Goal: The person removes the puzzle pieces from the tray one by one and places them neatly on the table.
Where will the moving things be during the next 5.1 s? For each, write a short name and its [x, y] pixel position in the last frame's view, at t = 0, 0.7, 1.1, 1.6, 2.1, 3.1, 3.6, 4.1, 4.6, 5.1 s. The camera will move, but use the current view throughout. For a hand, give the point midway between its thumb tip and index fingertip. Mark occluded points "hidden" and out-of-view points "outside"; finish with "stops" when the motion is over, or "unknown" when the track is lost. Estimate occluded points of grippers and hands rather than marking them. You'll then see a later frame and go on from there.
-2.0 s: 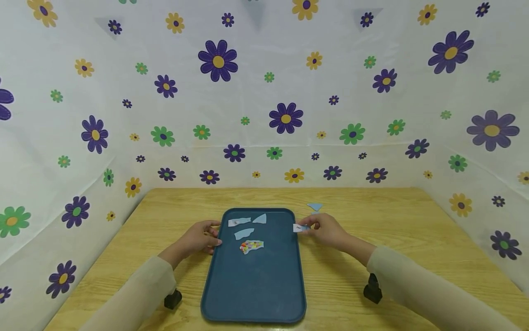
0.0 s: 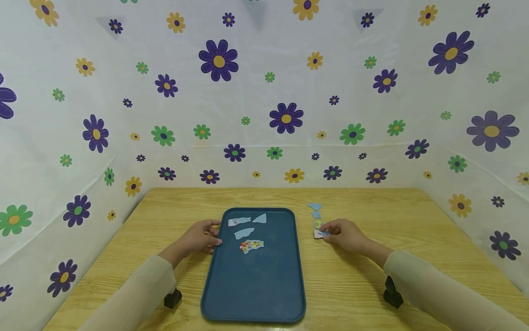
right hand: [322, 232] [322, 233] [322, 233] [321, 232] [316, 224] [272, 215] [265, 216] [262, 217] stops

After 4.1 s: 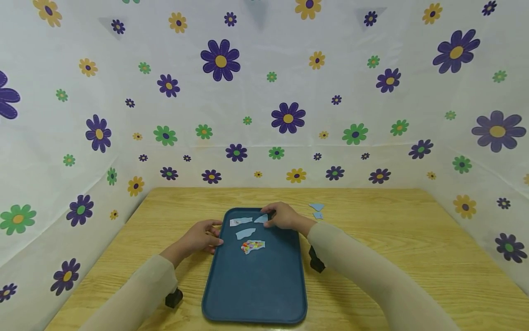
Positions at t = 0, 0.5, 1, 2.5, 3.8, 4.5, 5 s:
triangular light blue puzzle piece: [263, 220] [263, 220] [262, 222] [279, 220] [319, 237] [326, 244] [326, 246]
right hand: [264, 217] [263, 218] [263, 220] [279, 219] [317, 235] [324, 243] [325, 245]

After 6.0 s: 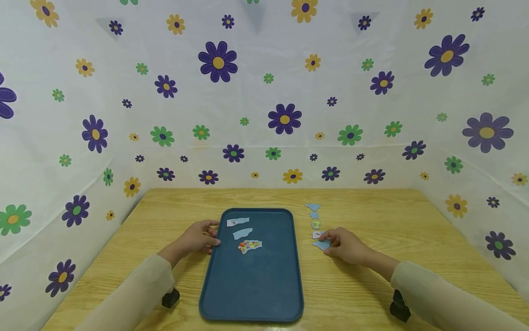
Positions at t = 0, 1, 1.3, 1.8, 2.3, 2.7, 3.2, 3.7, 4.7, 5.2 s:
right hand: [321, 244] [319, 231] [310, 226] [284, 229] [262, 236] [254, 241] [251, 243] [250, 244] [252, 244] [258, 241]

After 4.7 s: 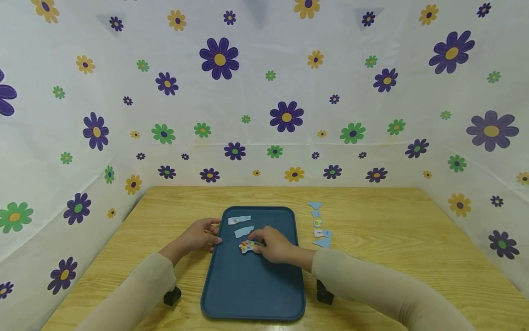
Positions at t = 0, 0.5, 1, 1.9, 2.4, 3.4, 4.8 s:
multicolored patterned puzzle piece: [250, 246] [257, 243] [275, 241] [312, 246] [323, 251] [324, 257] [325, 258]
right hand: [253, 243] [259, 240] [277, 238] [313, 241] [323, 247] [324, 252] [324, 246]

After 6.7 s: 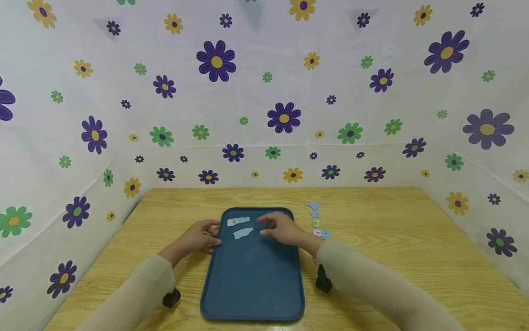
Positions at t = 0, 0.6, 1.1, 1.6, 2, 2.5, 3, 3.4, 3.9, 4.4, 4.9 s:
elongated light blue puzzle piece: [243, 233] [243, 233] [243, 234] [243, 234] [244, 235] [247, 234] [253, 233] [262, 234] [272, 239] [283, 242] [298, 245]
right hand: [260, 225] [249, 228] [245, 230] [246, 232] [246, 232] [249, 231] [256, 230] [264, 232] [274, 236] [284, 240] [299, 244]

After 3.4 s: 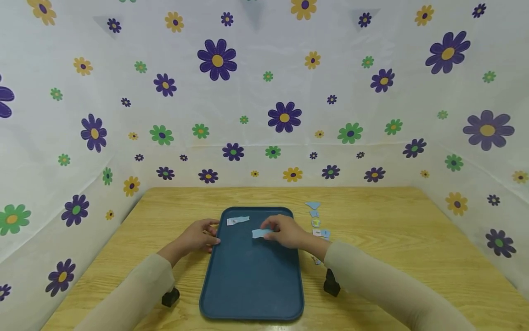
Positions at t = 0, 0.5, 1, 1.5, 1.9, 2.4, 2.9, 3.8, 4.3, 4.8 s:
elongated light blue puzzle piece: [262, 234] [272, 239] [283, 241] [298, 245] [308, 249] [317, 256] [323, 262] [326, 271] stops
right hand: [264, 231] [274, 236] [284, 240] [299, 243] [308, 246] [316, 253] [323, 259] [326, 267] stops

